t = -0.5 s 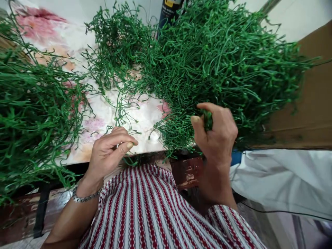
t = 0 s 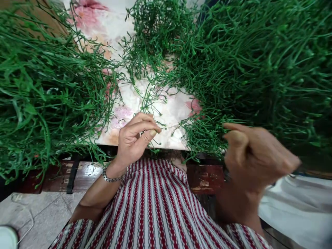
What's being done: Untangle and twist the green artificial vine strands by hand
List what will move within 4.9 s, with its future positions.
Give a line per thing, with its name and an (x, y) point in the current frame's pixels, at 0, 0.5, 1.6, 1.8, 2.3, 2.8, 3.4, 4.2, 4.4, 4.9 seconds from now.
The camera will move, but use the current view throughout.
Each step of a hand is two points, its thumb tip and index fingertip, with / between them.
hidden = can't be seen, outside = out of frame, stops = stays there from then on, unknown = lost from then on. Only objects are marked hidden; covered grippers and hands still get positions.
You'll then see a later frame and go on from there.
small bunch of green vine sprigs: hidden hidden (231, 86) (190, 92) (170, 121) (167, 131) (167, 139) (170, 142) (177, 136) (167, 136)
left hand: (158, 131)/(163, 130) (152, 126)/(155, 125) (153, 131)/(159, 117) (144, 133)/(158, 121) (152, 117)/(162, 116) (159, 131)/(170, 120) (168, 140)/(175, 130) (162, 144)/(162, 150) (169, 141)/(171, 146) (169, 139)/(169, 143)
right hand: (228, 130)/(220, 122) (149, 166)/(144, 162) (243, 132)/(225, 126) (192, 118)/(180, 108) (191, 128)/(182, 110) (177, 137)/(173, 127) (174, 141)/(168, 133) (171, 144)/(167, 144) (176, 137)/(172, 137) (177, 135)/(171, 136)

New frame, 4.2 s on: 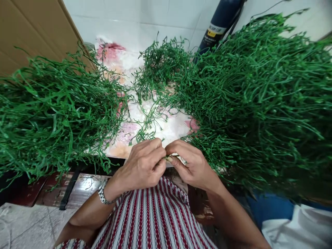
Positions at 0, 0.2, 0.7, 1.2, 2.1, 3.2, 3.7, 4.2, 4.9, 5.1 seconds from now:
small bunch of green vine sprigs: (169, 156) (174, 151) (167, 151) (170, 151) (169, 172) (179, 183) (169, 156) (166, 165) (173, 176) (178, 158)
left hand: (162, 158)/(162, 164) (167, 155)/(169, 160) (168, 154)/(168, 157) (167, 152)/(170, 157) (168, 164)/(169, 171) (164, 169)/(164, 177) (166, 152)/(168, 149) (160, 166)/(160, 166) (164, 174)/(162, 179) (166, 159)/(169, 163)
right hand: (169, 159)/(166, 158) (174, 152)/(171, 152) (175, 151)/(170, 151) (177, 151)/(172, 152) (180, 169)/(175, 176) (179, 187)/(177, 188) (165, 159)/(166, 154) (165, 165)/(168, 171) (171, 175)/(171, 178) (175, 156)/(170, 156)

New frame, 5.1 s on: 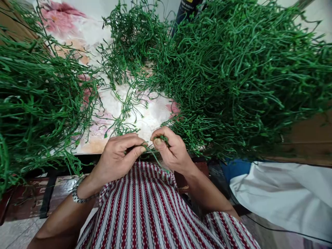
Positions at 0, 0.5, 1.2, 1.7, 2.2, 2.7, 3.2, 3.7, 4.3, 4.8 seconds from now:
small bunch of green vine sprigs: (158, 143) (148, 145) (145, 158) (156, 146) (149, 139) (148, 141) (153, 140) (151, 140) (153, 137) (152, 137)
left hand: (145, 147)/(148, 149) (144, 142)/(141, 145) (142, 156)/(128, 163) (136, 145)/(128, 152) (141, 135)/(137, 142) (142, 136)/(142, 136) (131, 124)/(129, 130) (143, 123)/(141, 128) (142, 137)/(143, 140) (143, 139)/(144, 146)
right hand: (154, 141)/(150, 142) (143, 147)/(142, 148) (140, 160)/(145, 165) (153, 144)/(151, 148) (142, 140)/(141, 137) (141, 143)/(141, 144) (152, 136)/(148, 141) (144, 144)/(144, 137) (149, 141)/(148, 138) (147, 139)/(148, 139)

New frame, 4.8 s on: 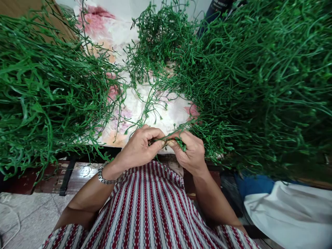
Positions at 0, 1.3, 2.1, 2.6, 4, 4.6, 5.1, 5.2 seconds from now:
small bunch of green vine sprigs: (172, 139) (168, 157) (167, 133) (165, 147) (161, 134) (160, 137) (158, 143) (157, 145)
left hand: (163, 140)/(163, 147) (155, 159)/(144, 157) (158, 134)/(152, 140) (154, 142)/(150, 151) (155, 123)/(153, 126) (162, 135)/(155, 132) (158, 142)/(150, 141) (157, 148)/(146, 147)
right hand: (167, 141)/(168, 140) (160, 158)/(177, 158) (162, 133)/(157, 131) (161, 146)/(163, 152) (158, 133)/(155, 131) (167, 136)/(158, 133) (163, 141)/(155, 140) (165, 147)/(154, 146)

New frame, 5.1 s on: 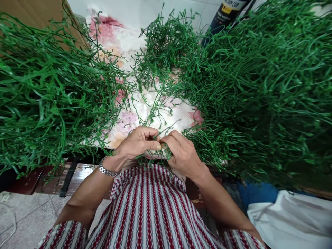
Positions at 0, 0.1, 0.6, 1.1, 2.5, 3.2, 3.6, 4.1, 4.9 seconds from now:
small bunch of green vine sprigs: (164, 147) (164, 150) (166, 157) (167, 149) (166, 153) (176, 138) (171, 145) (222, 172) hidden
long green vine stem: hidden hidden hidden hidden hidden (150, 124) (149, 127) (148, 124) (141, 122)
left hand: (165, 147)/(157, 146) (164, 153)/(153, 152) (158, 159)/(148, 158) (161, 149)/(156, 152) (158, 149)/(152, 156) (163, 132)/(160, 134) (163, 131)/(161, 135) (156, 128)/(153, 132) (154, 125)/(153, 127)
right hand: (169, 146)/(161, 145) (171, 152)/(160, 151) (172, 156)/(169, 161) (169, 148)/(162, 148) (169, 151)/(163, 153) (165, 137)/(162, 134) (160, 145)/(159, 145) (199, 156)/(197, 153) (216, 143)/(222, 121)

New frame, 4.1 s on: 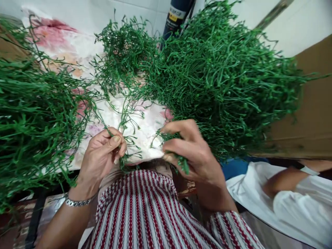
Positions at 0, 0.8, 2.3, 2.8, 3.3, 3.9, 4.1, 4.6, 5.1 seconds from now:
long green vine stem: (110, 133) (100, 133) (173, 120) (127, 82) hidden hidden hidden hidden hidden
loose cluster of thin green vine strands: hidden (127, 144) (127, 144) (127, 144) (127, 144) (127, 144) (127, 144) (127, 144) (131, 137)
left hand: (120, 136)/(118, 140) (115, 133)/(115, 136) (107, 142)/(115, 142) (133, 144)/(137, 147) (132, 144)/(137, 145) (119, 128)/(123, 123) (106, 121)/(106, 118) (100, 124)/(102, 117) (134, 134)/(130, 131)
right hand: (163, 154)/(162, 152) (182, 136)/(182, 115) (168, 119)/(164, 119) (127, 67)/(118, 62) (90, 102)/(89, 96) (133, 124)/(127, 118) (135, 126)/(125, 122) (140, 122)/(139, 122) (142, 129)/(140, 128)

